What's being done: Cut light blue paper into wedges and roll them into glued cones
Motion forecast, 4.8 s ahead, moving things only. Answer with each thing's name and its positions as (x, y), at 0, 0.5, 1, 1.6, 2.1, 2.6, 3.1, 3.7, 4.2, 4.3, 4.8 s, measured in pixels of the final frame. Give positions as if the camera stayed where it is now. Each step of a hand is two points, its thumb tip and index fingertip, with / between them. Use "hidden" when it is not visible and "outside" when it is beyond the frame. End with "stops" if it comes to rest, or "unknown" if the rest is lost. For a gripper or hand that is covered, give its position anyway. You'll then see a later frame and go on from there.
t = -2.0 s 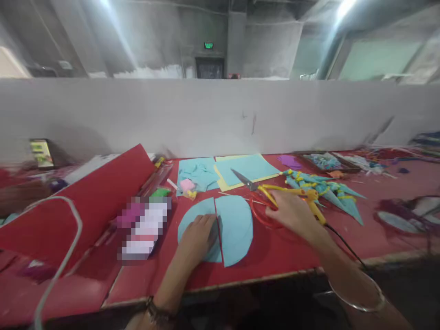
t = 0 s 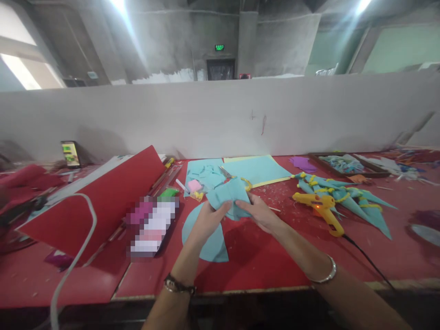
light blue paper wedge: (231, 198) (228, 210) (230, 215) (235, 221) (235, 220) (235, 220) (237, 227) (237, 229) (235, 225) (233, 224) (235, 239)
left hand: (233, 201)/(230, 207) (225, 213)/(221, 222) (224, 213)/(225, 217) (225, 214)/(224, 227) (226, 213)/(230, 214) (225, 213)/(229, 222) unknown
right hand: (235, 201)/(231, 195) (236, 206)/(229, 201) (232, 215)/(226, 205) (233, 210)/(228, 211) (233, 212)/(230, 210) (232, 212)/(229, 209) (237, 201)/(239, 211) (238, 201)/(240, 211) (238, 200)/(243, 213) (237, 202)/(240, 214) (232, 213)/(237, 225)

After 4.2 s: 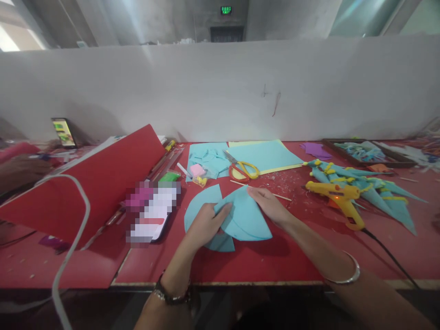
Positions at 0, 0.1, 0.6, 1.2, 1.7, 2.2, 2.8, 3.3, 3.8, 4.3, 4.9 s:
light blue paper semicircle: (208, 219) (208, 219) (208, 219) (208, 219) (208, 219) (208, 219) (208, 219) (208, 219) (208, 219) (209, 237) (205, 231)
light blue paper wedge: (245, 216) (241, 216) (244, 233) (245, 254) (235, 231) (240, 223) (246, 233) (233, 216) (227, 202) (233, 213) (235, 225)
left hand: (233, 204)/(220, 225) (231, 203)/(220, 223) (226, 198)/(225, 215) (237, 214)/(224, 225) (226, 202)/(214, 218) (223, 202)/(216, 221) (235, 207)/(232, 219) (219, 200)/(219, 209) (200, 193)/(186, 178) (221, 197)/(218, 185) (235, 204)/(234, 207)
right hand: (246, 187)/(249, 201) (244, 189)/(247, 202) (239, 202)/(243, 214) (234, 222)/(252, 226) (242, 206)/(251, 216) (253, 183)/(248, 188) (240, 204)/(238, 209) (255, 187)/(254, 193) (245, 189)/(242, 193) (244, 195)/(243, 202) (242, 200)/(243, 206)

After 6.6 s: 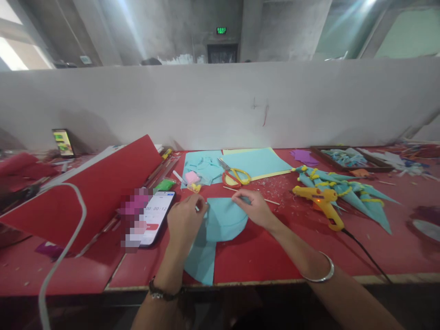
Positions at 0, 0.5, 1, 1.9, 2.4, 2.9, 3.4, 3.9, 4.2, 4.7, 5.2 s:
light blue paper wedge: (226, 218) (224, 203) (223, 223) (252, 240) (250, 239) (248, 242) (259, 246) (284, 242) (283, 241) (283, 238) (250, 203)
light blue paper wedge: hidden hidden hidden (222, 267) (227, 256) (221, 248) (226, 251) (218, 259) (216, 260) (219, 247) (214, 241)
left hand: (201, 203)/(202, 206) (215, 208)/(211, 222) (228, 220)/(209, 236) (208, 228)/(201, 240) (223, 238)/(228, 225) (223, 238)/(230, 223) (223, 238)/(230, 222) (213, 240)/(218, 222) (212, 240)/(217, 223) (223, 235)/(224, 221) (209, 245)/(211, 228)
right hand: (234, 197)/(234, 203) (238, 191)/(233, 188) (233, 226)/(225, 211) (259, 218)/(262, 230) (260, 221)/(258, 209) (261, 231)/(258, 215) (276, 239)/(270, 227) (303, 239)/(298, 230) (301, 239)/(296, 230) (300, 242)/(294, 236) (262, 210)/(256, 205)

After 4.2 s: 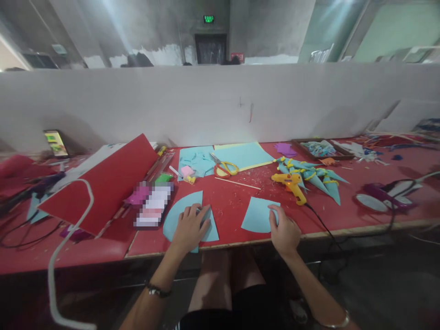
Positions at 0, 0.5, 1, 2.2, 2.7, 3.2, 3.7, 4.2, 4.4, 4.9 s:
light blue paper semicircle: (183, 218) (183, 218) (183, 218) (183, 212) (207, 215) (209, 212) (207, 216) (211, 217) stops
light blue paper wedge: (260, 215) (260, 214) (234, 188) (231, 191) stops
light blue paper wedge: (208, 226) (210, 218) (206, 212) (210, 192) stops
left hand: (206, 220)/(209, 208) (214, 216)/(215, 205) (203, 222)/(204, 210) (187, 227)/(194, 227) (206, 221)/(197, 207) (214, 213)/(215, 210) (209, 210)/(204, 224) (212, 213)/(214, 209) (212, 212)/(214, 209) (206, 207)/(208, 208)
right hand: (273, 213)/(271, 208) (273, 215)/(270, 212) (244, 194)/(240, 190) (230, 217)/(232, 201) (221, 217)/(217, 212) (220, 216)/(218, 214) (219, 220)/(215, 215) (221, 210)/(218, 209) (221, 212)/(218, 209) (221, 215)/(219, 208)

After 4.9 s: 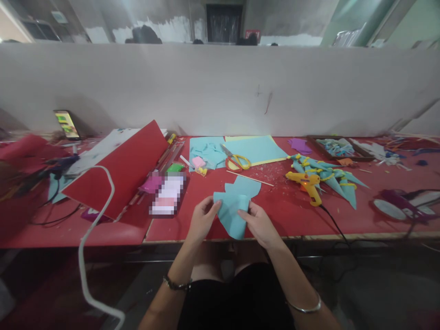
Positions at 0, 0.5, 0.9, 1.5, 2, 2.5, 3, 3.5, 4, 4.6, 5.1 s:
light blue paper semicircle: (233, 212) (233, 213) (234, 214) (236, 216) (237, 217) (236, 219) (237, 213) (232, 215) (236, 224) (235, 217) (228, 210)
light blue paper wedge: (233, 188) (233, 188) (233, 188) (233, 188) (233, 188) (233, 188) (233, 188) (233, 188) (233, 188) (233, 188) (255, 195)
left hand: (222, 201)/(223, 201) (218, 201)/(217, 213) (220, 201)/(218, 215) (189, 193)/(179, 176) (233, 211)/(236, 210) (231, 206)/(232, 207) (220, 201)/(229, 202) (226, 206)/(229, 203) (228, 232)/(231, 211) (224, 223)/(225, 225) (221, 217)/(218, 227)
right hand: (237, 209)/(234, 202) (239, 208)/(235, 203) (240, 206)/(234, 205) (242, 205)/(237, 205) (240, 206)/(234, 205) (241, 208)/(236, 204) (244, 203)/(241, 194) (241, 207)/(239, 200) (247, 225)/(240, 221) (246, 218)/(242, 222) (242, 211)/(243, 219)

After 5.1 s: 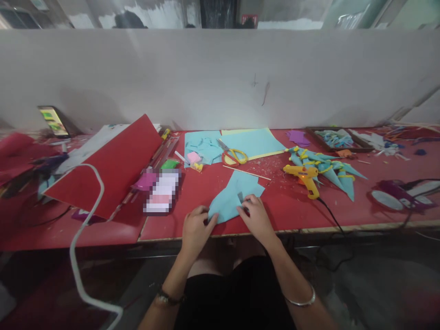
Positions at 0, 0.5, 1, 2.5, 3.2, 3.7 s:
left hand: (217, 213)/(215, 223) (216, 211)/(211, 222) (211, 211)/(209, 222) (240, 240)/(237, 211) (215, 243)/(218, 222) (210, 240)/(213, 223)
right hand: (238, 207)/(240, 214) (239, 204)/(240, 214) (237, 201)/(240, 208) (238, 199)/(241, 202) (238, 198)/(240, 203) (234, 208)/(224, 201)

